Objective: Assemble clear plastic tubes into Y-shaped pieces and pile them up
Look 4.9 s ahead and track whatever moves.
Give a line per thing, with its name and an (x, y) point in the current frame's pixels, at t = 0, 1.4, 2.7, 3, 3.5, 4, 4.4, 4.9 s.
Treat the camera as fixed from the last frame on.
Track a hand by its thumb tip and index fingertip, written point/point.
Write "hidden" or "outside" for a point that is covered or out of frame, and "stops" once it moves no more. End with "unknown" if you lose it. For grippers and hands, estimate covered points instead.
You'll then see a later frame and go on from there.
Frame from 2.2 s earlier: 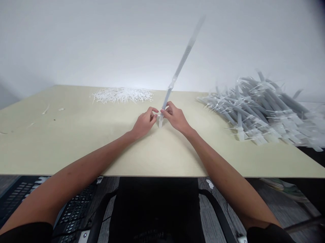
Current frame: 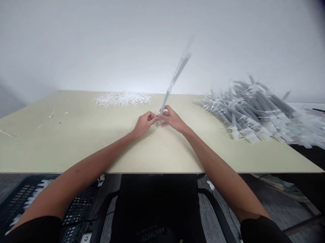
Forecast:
clear plastic Y-shaped tube assembly with zip ties: (170, 90) (168, 105) (168, 98) (166, 100) (167, 102) (168, 102) (166, 100) (175, 107)
left hand: (158, 119)/(156, 120) (169, 108)/(169, 119) (159, 112)/(162, 117) (158, 114)/(159, 117) (159, 115)/(159, 119) (159, 115)/(159, 119) (161, 114)/(161, 119) (167, 121)/(171, 126)
right hand: (159, 116)/(160, 113) (168, 102)/(163, 110) (164, 112)/(159, 104) (163, 114)/(157, 106) (163, 115)/(158, 110) (164, 115)/(158, 110) (162, 112)/(165, 97) (184, 99)/(181, 100)

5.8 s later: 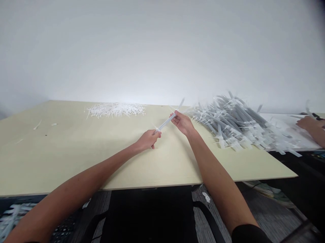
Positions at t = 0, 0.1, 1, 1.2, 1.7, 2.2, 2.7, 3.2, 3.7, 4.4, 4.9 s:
clear plastic Y-shaped tube assembly with zip ties: (169, 120) (169, 120) (176, 116) (175, 116) (173, 119) (172, 121) (173, 120) (173, 121) (173, 121) (173, 121) (172, 114)
left hand: (161, 133)/(160, 138) (161, 133)/(159, 138) (181, 121)/(182, 123) (187, 126)/(183, 129) (164, 129)/(174, 127) (165, 129)/(176, 129) (169, 128)/(173, 132) (168, 130)/(176, 130) (170, 132)/(174, 135) (168, 132)/(174, 134) (169, 124)/(171, 127)

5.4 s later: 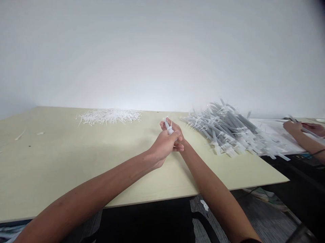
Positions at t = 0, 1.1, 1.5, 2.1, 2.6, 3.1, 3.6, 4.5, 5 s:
clear plastic Y-shaped tube assembly with zip ties: (168, 126) (171, 132) (171, 133) (170, 131) (165, 127) (164, 117) (167, 113) (165, 115) (162, 115)
left hand: (181, 134)/(179, 135) (181, 145)/(177, 149) (175, 150)/(172, 152) (174, 146)/(172, 150) (169, 138)/(169, 144) (154, 136)/(154, 139) (142, 133)/(138, 136) (142, 137)/(143, 138) (154, 133)/(151, 131)
right hand: (168, 118)/(166, 122) (168, 124)/(168, 124) (169, 124)/(169, 126) (169, 124)/(169, 122) (167, 120)/(165, 125) (159, 125)/(159, 124) (162, 125)/(162, 122) (160, 126)/(162, 124) (157, 125)/(159, 124)

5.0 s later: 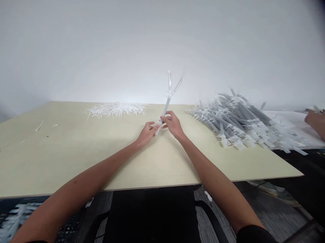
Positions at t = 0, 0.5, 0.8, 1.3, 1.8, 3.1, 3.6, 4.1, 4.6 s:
left hand: (159, 125)/(156, 123) (155, 121)/(157, 127) (155, 122)/(155, 129) (155, 122)/(155, 128) (155, 121)/(155, 128) (154, 124)/(153, 131) (153, 121)/(155, 126) (154, 122)/(159, 126) (141, 123)/(143, 121)
right hand: (162, 117)/(163, 116) (157, 122)/(152, 117) (157, 124)/(153, 120) (157, 123)/(153, 119) (158, 123)/(153, 120) (157, 125)/(152, 122) (158, 121)/(155, 118) (161, 116)/(159, 113) (164, 116)/(161, 116)

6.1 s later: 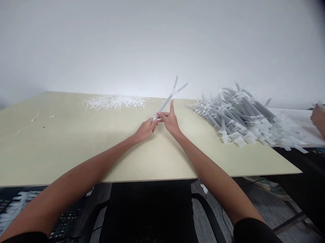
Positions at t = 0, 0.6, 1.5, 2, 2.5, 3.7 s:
left hand: (157, 120)/(157, 126) (156, 120)/(155, 126) (157, 120)/(155, 126) (155, 119)/(154, 124) (158, 120)/(157, 123) (150, 123)/(149, 126)
right hand: (159, 113)/(163, 102) (160, 118)/(154, 113) (161, 119)/(154, 115) (158, 116)/(158, 109) (159, 111)/(158, 106) (157, 117)/(159, 116)

